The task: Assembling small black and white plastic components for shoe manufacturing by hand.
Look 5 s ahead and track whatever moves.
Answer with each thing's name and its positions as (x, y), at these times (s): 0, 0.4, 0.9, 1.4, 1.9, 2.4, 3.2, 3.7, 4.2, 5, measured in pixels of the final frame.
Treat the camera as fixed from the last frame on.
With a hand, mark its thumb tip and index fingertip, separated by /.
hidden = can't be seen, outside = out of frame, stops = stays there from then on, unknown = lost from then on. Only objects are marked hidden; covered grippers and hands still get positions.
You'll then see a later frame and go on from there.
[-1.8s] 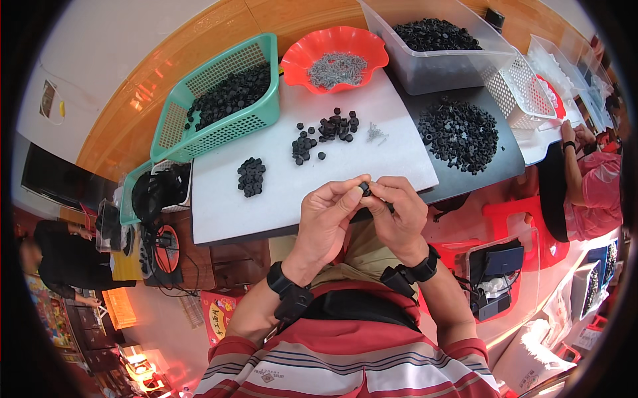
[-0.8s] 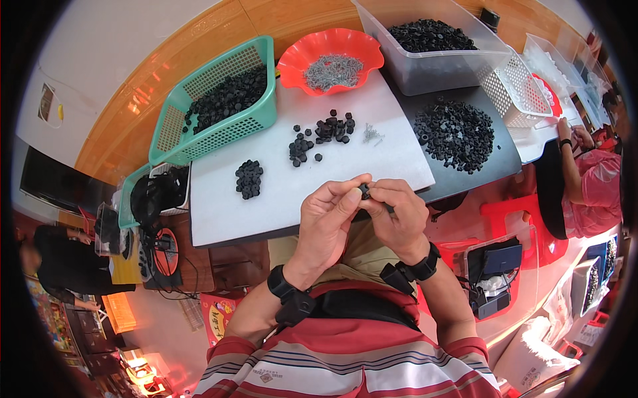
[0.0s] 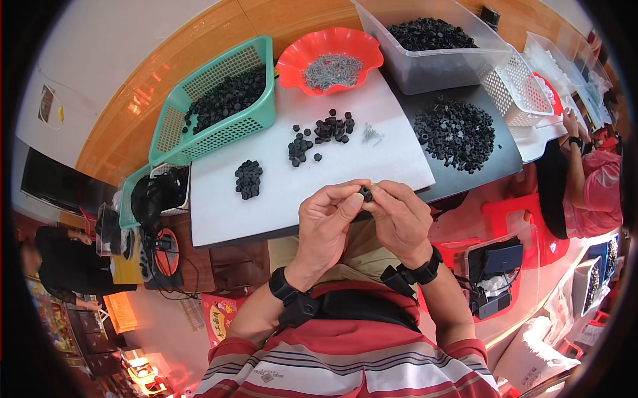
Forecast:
left hand: (355, 200)/(359, 190) (357, 199)/(360, 188) (354, 195)/(361, 185) (355, 192)/(361, 183) (355, 191)/(362, 184) (355, 193)/(363, 187) (360, 198)/(366, 189) (362, 202)/(368, 193) stops

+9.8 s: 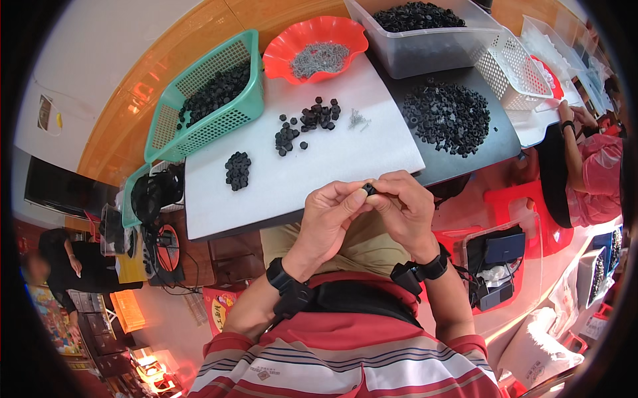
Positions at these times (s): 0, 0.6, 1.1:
left hand: (358, 194)/(365, 188) (359, 201)/(364, 195) (367, 205)/(368, 200)

